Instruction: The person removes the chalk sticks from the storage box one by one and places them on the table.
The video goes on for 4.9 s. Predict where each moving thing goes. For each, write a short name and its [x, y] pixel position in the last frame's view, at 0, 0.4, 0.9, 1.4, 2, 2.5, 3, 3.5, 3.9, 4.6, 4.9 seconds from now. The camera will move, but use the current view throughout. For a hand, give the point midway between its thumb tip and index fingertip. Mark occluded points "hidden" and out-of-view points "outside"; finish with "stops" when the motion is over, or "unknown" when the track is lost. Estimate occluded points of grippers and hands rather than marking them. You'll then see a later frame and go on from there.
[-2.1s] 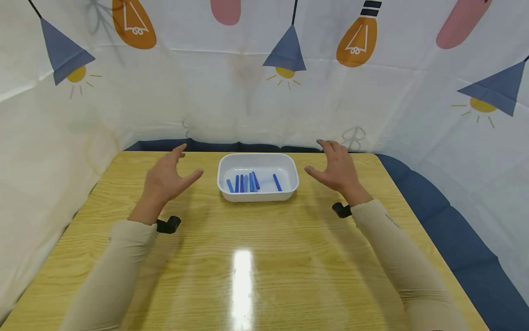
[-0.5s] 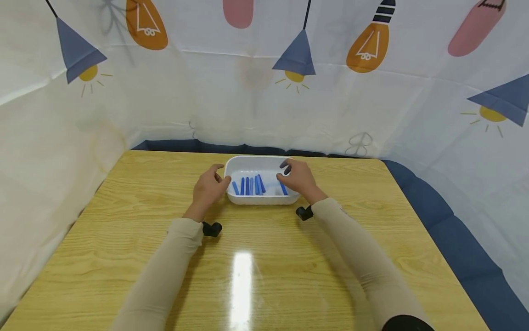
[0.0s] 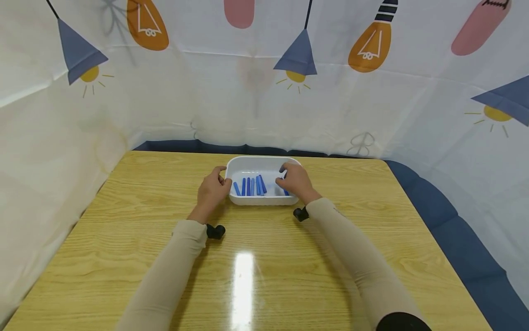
blue chalk stick: [284, 187] [283, 186] [282, 184] [282, 183] [281, 183] [280, 180] [281, 176] [286, 172] [291, 170] [309, 170] [316, 172]
right hand: [280, 177] [281, 181] [282, 181] [284, 185] [279, 182] [277, 176] [277, 171] [281, 165] [288, 162] [307, 163] [314, 166]

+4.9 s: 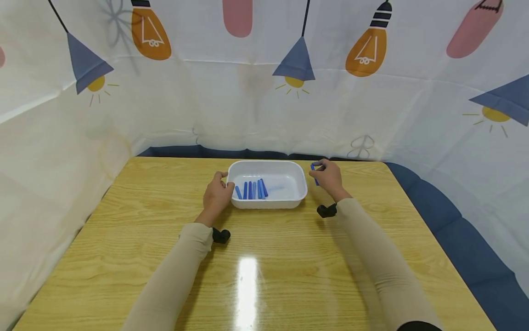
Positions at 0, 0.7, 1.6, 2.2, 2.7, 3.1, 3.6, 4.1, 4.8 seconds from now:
blue chalk stick: [315, 175] [321, 185] stops
right hand: [314, 169] [321, 179] [321, 182] [322, 180] [323, 175] [319, 167] [304, 161] [285, 163] [268, 172]

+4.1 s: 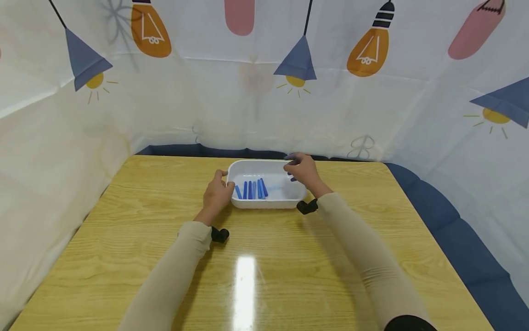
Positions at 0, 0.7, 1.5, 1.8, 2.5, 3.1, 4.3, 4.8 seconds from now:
dark blue chalk stick: [264, 187] [264, 187] [264, 187] [264, 187] [264, 187] [264, 187] [269, 178] [276, 171]
right hand: [286, 163] [268, 172] [264, 175] [263, 178] [262, 184] [262, 184] [266, 172] [273, 164]

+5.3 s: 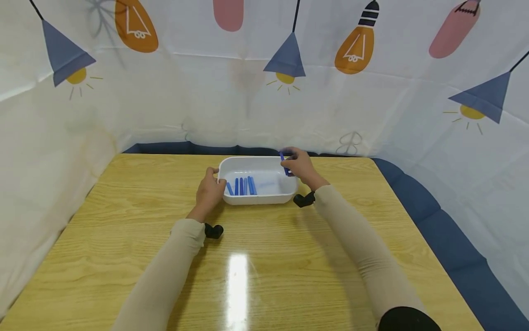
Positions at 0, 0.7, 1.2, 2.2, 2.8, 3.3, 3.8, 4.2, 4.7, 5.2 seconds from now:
dark blue chalk stick: [284, 165] [301, 163] [309, 164] [317, 164] [316, 170] [316, 175] [315, 180] stops
right hand: [282, 156] [300, 157] [308, 158] [316, 160] [316, 164] [316, 169] [316, 173] [314, 175] [318, 174] [317, 170]

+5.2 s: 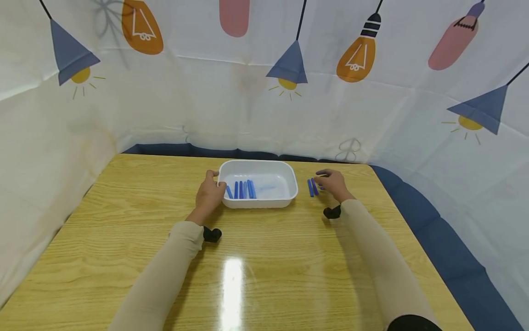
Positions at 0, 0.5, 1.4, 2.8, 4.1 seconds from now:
right hand: [317, 176] [310, 170] [287, 164] [252, 176] [251, 185]

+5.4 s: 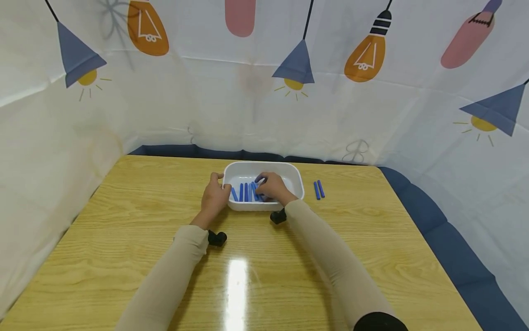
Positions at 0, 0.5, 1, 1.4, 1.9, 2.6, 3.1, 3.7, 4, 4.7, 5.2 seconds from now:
light blue chalk stick: [259, 191] [260, 191] [262, 185] [260, 183] [260, 182] [271, 177] [278, 172] [294, 168] [303, 168] [322, 173] [328, 180]
right hand: [256, 188] [256, 186] [258, 180] [256, 178] [256, 177] [267, 171] [275, 165] [292, 162] [302, 162] [322, 167] [328, 176]

